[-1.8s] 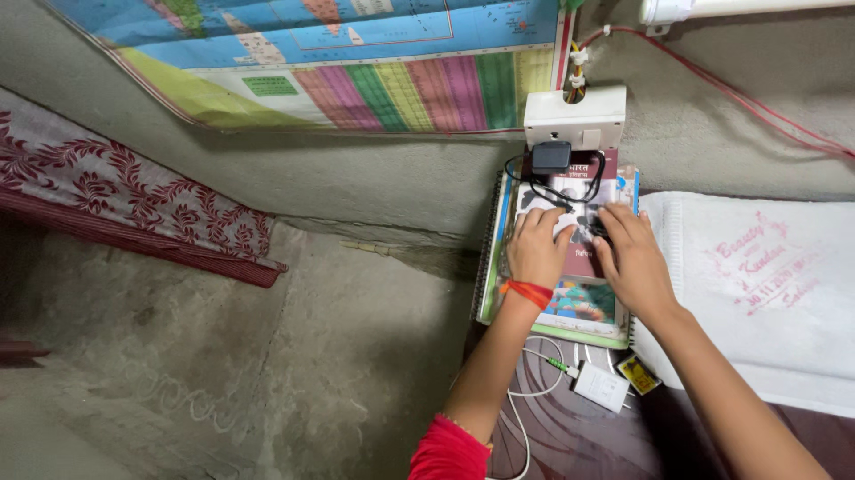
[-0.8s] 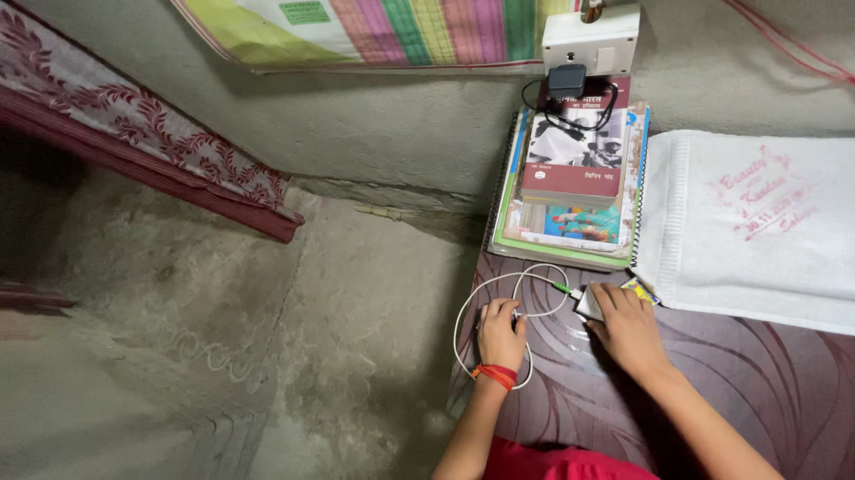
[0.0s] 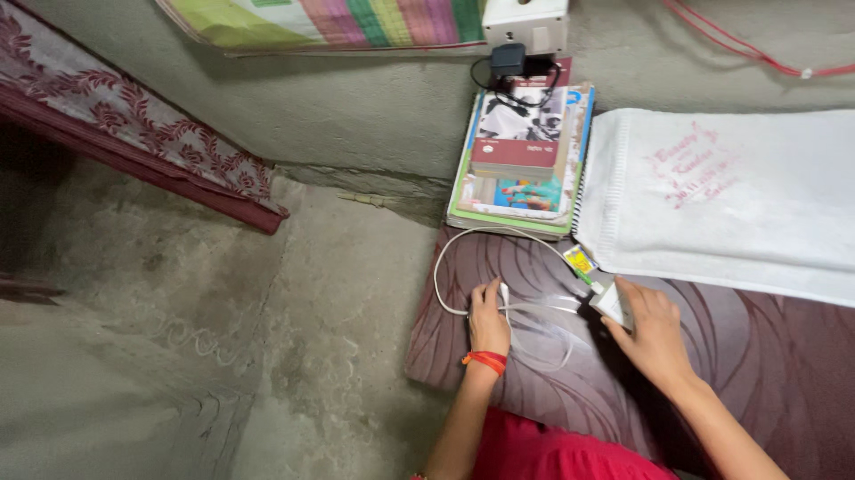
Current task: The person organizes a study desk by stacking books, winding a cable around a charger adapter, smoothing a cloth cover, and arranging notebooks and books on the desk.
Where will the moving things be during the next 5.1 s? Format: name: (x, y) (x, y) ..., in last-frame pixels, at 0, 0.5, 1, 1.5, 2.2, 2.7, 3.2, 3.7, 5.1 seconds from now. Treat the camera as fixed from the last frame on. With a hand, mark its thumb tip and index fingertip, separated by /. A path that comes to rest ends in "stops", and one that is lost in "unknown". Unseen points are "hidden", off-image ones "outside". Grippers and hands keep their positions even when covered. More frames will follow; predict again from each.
white charger adapter with cable: (609, 304) (749, 361) (778, 371) (791, 379) (762, 354) (785, 385) (847, 405) (827, 399) (851, 406)
left hand: (496, 313)/(498, 280) (587, 369)/(591, 351) (585, 397)/(579, 377) (513, 368)/(506, 352) (506, 334)/(502, 329) (585, 351)/(581, 332) (712, 429)/(721, 385) (756, 412)/(756, 391) (779, 397)/outside
right hand: (607, 323)/(621, 279) (745, 386)/(769, 342) (767, 387)/(785, 346) (642, 388)/(639, 363) (555, 370)/(541, 342) (607, 355)/(599, 334) (808, 436)/(787, 403) outside outside

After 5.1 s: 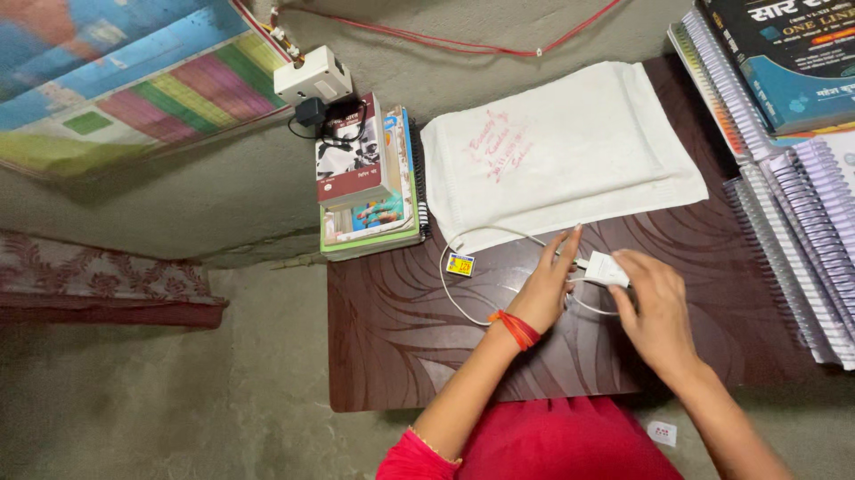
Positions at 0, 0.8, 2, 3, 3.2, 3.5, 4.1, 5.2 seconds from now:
left hand: (567, 285)/(579, 226) (555, 276)/(554, 295) (543, 242)/(554, 231) (530, 255)/(539, 259) (516, 251)/(534, 254) (515, 249)/(525, 257) (539, 249)/(531, 211) (497, 230)/(542, 224)
right hand: (617, 287)/(636, 247) (638, 262)/(643, 252) (579, 281)/(577, 274) (578, 285)/(577, 278) (568, 286)/(568, 281) (550, 293)/(549, 283) (541, 287)/(549, 256) (530, 293)/(539, 272)

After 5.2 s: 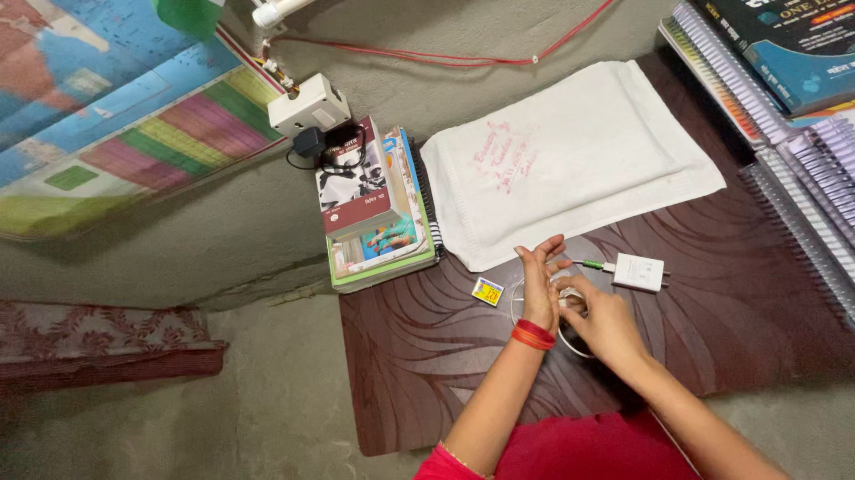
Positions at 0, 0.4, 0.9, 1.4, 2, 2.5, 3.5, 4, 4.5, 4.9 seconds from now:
left hand: (518, 248)/(560, 237) (564, 271)/(589, 279) (570, 260)/(581, 271) (606, 276)/(594, 233) (566, 261)/(589, 285) (534, 279)/(533, 264) (539, 318)/(530, 309) (546, 312)/(534, 309) (541, 272)/(536, 250) (559, 259)/(558, 255)
right hand: (560, 309)/(566, 286) (593, 277)/(594, 264) (607, 281)/(612, 270) (613, 307)/(613, 283) (634, 292)/(635, 281) (588, 314)/(593, 302) (580, 306)/(565, 292) (565, 285)/(568, 265) (577, 263)/(566, 249) (593, 266)/(590, 245)

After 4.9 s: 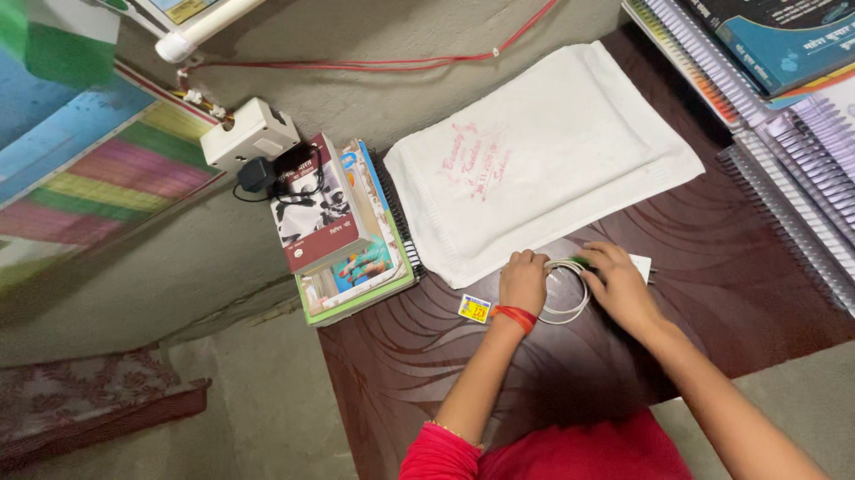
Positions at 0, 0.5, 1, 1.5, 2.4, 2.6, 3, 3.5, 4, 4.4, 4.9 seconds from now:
white charger adapter with cable: (637, 268) (618, 273) (653, 300) (787, 328) outside outside outside outside outside outside outside
left hand: (548, 268)/(547, 263) (552, 271)/(551, 262) (574, 278)/(576, 278) (679, 291)/(688, 290) outside outside outside outside outside outside outside
right hand: (585, 276)/(580, 254) (618, 290)/(633, 254) (647, 304)/(650, 297) (795, 333)/(782, 316) outside outside outside outside outside outside outside

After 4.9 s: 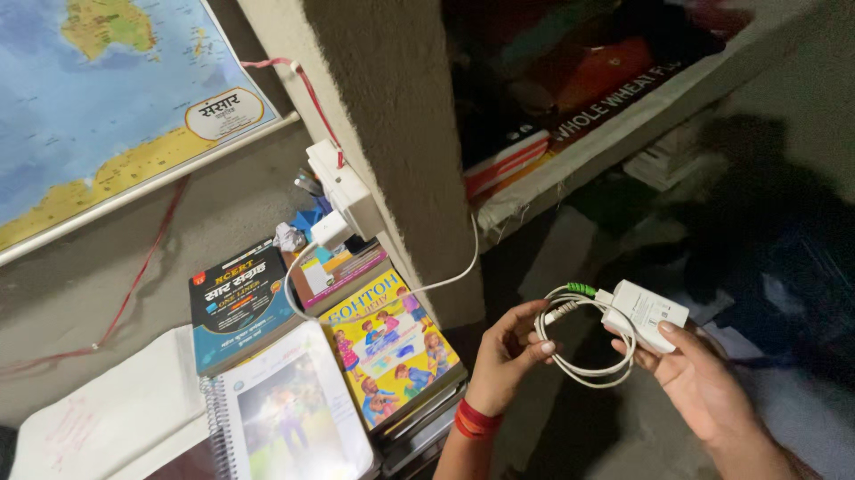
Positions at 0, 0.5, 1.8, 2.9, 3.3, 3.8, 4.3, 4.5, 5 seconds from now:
white charger adapter with cable: (645, 317) (621, 178) hidden (479, 77) (479, 77) hidden hidden hidden hidden
left hand: (550, 346)/(544, 306) (552, 229)/(541, 201) (444, 121)/(430, 119) (552, 184)/(525, 163) (550, 227)/(531, 205) (495, 338)/(471, 313) outside outside outside
right hand: (663, 326)/(631, 306) (640, 186)/(614, 167) (465, 100)/(458, 86) (547, 128)/(534, 122) (568, 171)/(557, 172) (540, 262)/(527, 257) (450, 392)/(433, 387) (392, 409)/(374, 405) (278, 397)/(261, 397)

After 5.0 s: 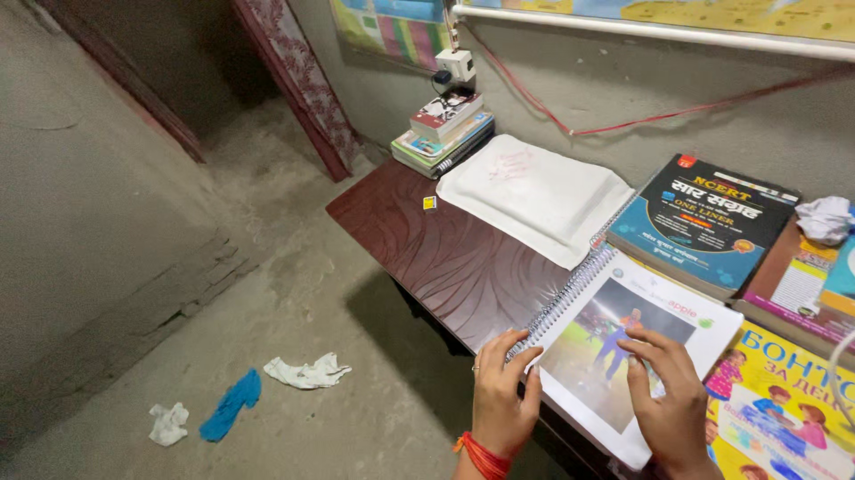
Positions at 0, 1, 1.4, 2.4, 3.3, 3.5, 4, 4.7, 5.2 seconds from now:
left hand: (533, 371)/(535, 350) (437, 284)/(439, 269) (361, 248)/(364, 237) (446, 196)/(448, 182) (469, 207)/(462, 178) (465, 212)/(461, 184) (472, 209)/(478, 200) (502, 173)/(507, 149) (527, 151)/(527, 131)
right hand: (631, 360)/(623, 343) (497, 285)/(502, 257) (416, 252)/(420, 228) (477, 211)/(483, 195) (531, 234)/(544, 220) (531, 233)/(541, 221) (512, 230)/(517, 224) (532, 184)/(555, 173) (552, 155)/(573, 145)

